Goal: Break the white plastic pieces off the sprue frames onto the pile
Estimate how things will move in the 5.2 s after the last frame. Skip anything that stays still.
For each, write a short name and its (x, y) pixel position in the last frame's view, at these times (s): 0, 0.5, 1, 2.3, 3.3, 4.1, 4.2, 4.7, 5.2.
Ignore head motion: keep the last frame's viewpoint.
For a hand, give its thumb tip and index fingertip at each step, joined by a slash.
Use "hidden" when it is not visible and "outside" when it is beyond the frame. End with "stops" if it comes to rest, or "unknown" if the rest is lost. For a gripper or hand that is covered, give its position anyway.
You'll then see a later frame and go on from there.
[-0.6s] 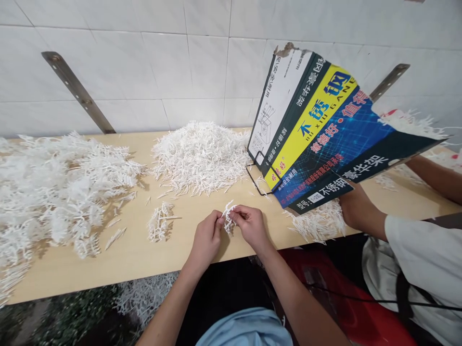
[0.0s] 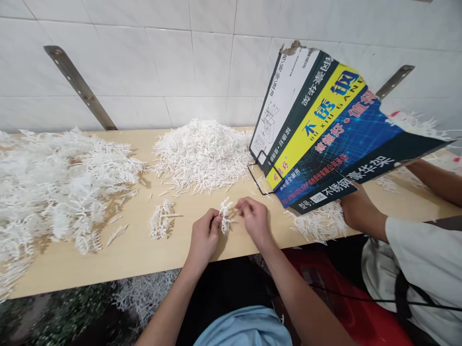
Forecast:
small white plastic sprue: (225, 215) (228, 214) (222, 217) (205, 210) (191, 287) hidden hidden hidden hidden
left hand: (219, 215)/(220, 225) (219, 214)/(221, 224) (215, 213)/(218, 223) (205, 209)/(206, 216) (183, 284)/(186, 284) (145, 273)/(142, 255) (148, 252)/(137, 234) (165, 233)/(151, 216) (164, 233)/(151, 217)
right hand: (238, 199)/(234, 211) (236, 201)/(233, 209) (242, 197)/(236, 204) (224, 209)/(220, 201) (221, 238)/(229, 206) (242, 205)/(254, 190) (233, 201)/(246, 185) (193, 181)/(196, 172) (163, 142)/(164, 135)

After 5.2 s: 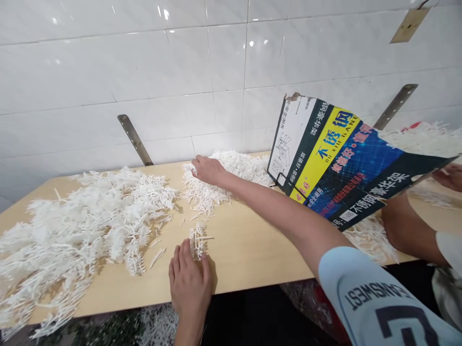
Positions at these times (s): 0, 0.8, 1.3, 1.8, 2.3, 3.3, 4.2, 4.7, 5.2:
small white plastic sprue: (199, 240) (219, 236) (227, 231) (229, 241) (243, 253) (239, 250) (239, 248) (242, 252) (229, 233)
left hand: (199, 257)/(187, 240) (209, 252)/(216, 238) (214, 242)/(222, 237) (229, 236)/(227, 229) (233, 241)/(228, 256) (231, 237)/(229, 250) (229, 237)/(233, 240) (233, 240)/(236, 243) (225, 231)/(223, 231)
right hand: (195, 173)/(195, 168) (226, 232)/(216, 228) (230, 232)/(225, 222) (231, 237)/(223, 226) (235, 214)/(237, 223) (229, 226)/(229, 230) (234, 218)/(235, 224) (243, 205)/(241, 214) (229, 233)/(228, 231)

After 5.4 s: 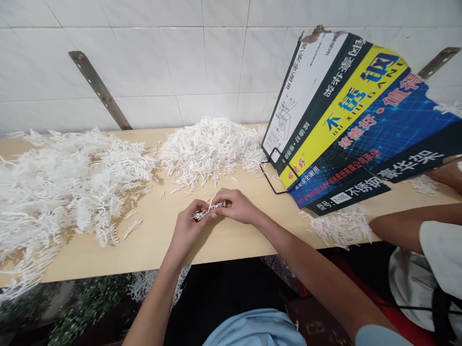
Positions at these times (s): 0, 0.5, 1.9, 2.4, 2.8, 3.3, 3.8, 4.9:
left hand: (215, 212)/(209, 211) (217, 213)/(216, 221) (210, 212)/(206, 224) (209, 212)/(206, 223) (208, 213)/(203, 227) (212, 207)/(210, 209) (212, 211)/(205, 201) (214, 207)/(202, 199)
right hand: (213, 209)/(213, 207) (212, 203)/(216, 210) (218, 196)/(219, 202) (226, 184)/(217, 184) (238, 170)/(233, 174) (217, 197)/(220, 203) (215, 203)/(208, 190) (210, 203)/(207, 207)

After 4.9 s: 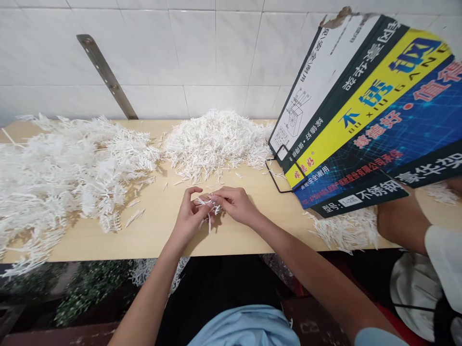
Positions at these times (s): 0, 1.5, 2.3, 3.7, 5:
small white plastic sprue: (209, 207) (215, 205) (204, 193) (211, 204) (206, 202)
left hand: (215, 202)/(204, 193) (219, 211)/(217, 221) (201, 197)/(205, 197) (211, 205)/(205, 215) (205, 201)/(202, 210)
right hand: (211, 198)/(208, 202) (210, 201)/(208, 200) (220, 191)/(213, 192) (230, 178)/(229, 186) (231, 179)/(224, 181)

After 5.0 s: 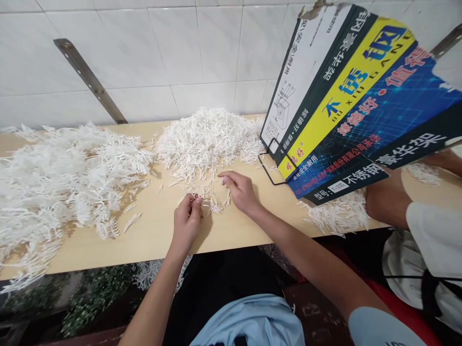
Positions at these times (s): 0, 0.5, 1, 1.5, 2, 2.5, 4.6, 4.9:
small white plastic sprue: (202, 200) (184, 205) hidden hidden hidden hidden hidden hidden
large branched white plastic sprue: hidden hidden hidden hidden hidden hidden (107, 131) (206, 217)
left hand: (201, 199)/(199, 209) (190, 211)/(192, 216) (156, 287)/(163, 287) (159, 286)/(162, 297) (165, 218)/(140, 209) (180, 175)/(177, 160) (50, 117)/(48, 114) (190, 189)/(194, 188)
right hand: (226, 176)/(219, 178) (232, 169)/(225, 172) (204, 223)/(188, 211) (162, 235)/(147, 224) (183, 179)/(184, 180) (184, 174)/(182, 168) (192, 165)/(191, 148) (239, 185)/(200, 167)

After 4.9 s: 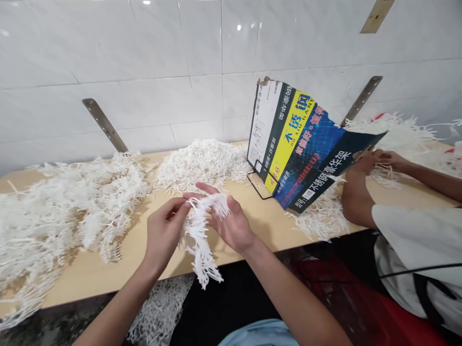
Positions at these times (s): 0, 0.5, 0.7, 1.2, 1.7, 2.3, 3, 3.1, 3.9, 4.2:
large branched white plastic sprue: (203, 229) (236, 249) (231, 246) (239, 250) (226, 247) (202, 236) (212, 245) (214, 247) (209, 246) (211, 240)
left hand: (188, 205)/(191, 204) (220, 252)/(220, 242) (205, 245)/(207, 251) (229, 252)/(226, 239) (202, 261)/(205, 259) (233, 233)/(236, 240) (228, 226)/(228, 231) (229, 226)/(229, 233) (226, 225)/(227, 234) (224, 220)/(224, 232)
right hand: (223, 194)/(196, 186) (240, 231)/(236, 226) (246, 217)/(235, 218) (234, 223)/(235, 223) (240, 233)/(238, 231) (229, 236)/(227, 233) (242, 226)/(238, 230) (236, 226)/(236, 220) (239, 194)/(235, 188) (228, 213)/(224, 209)

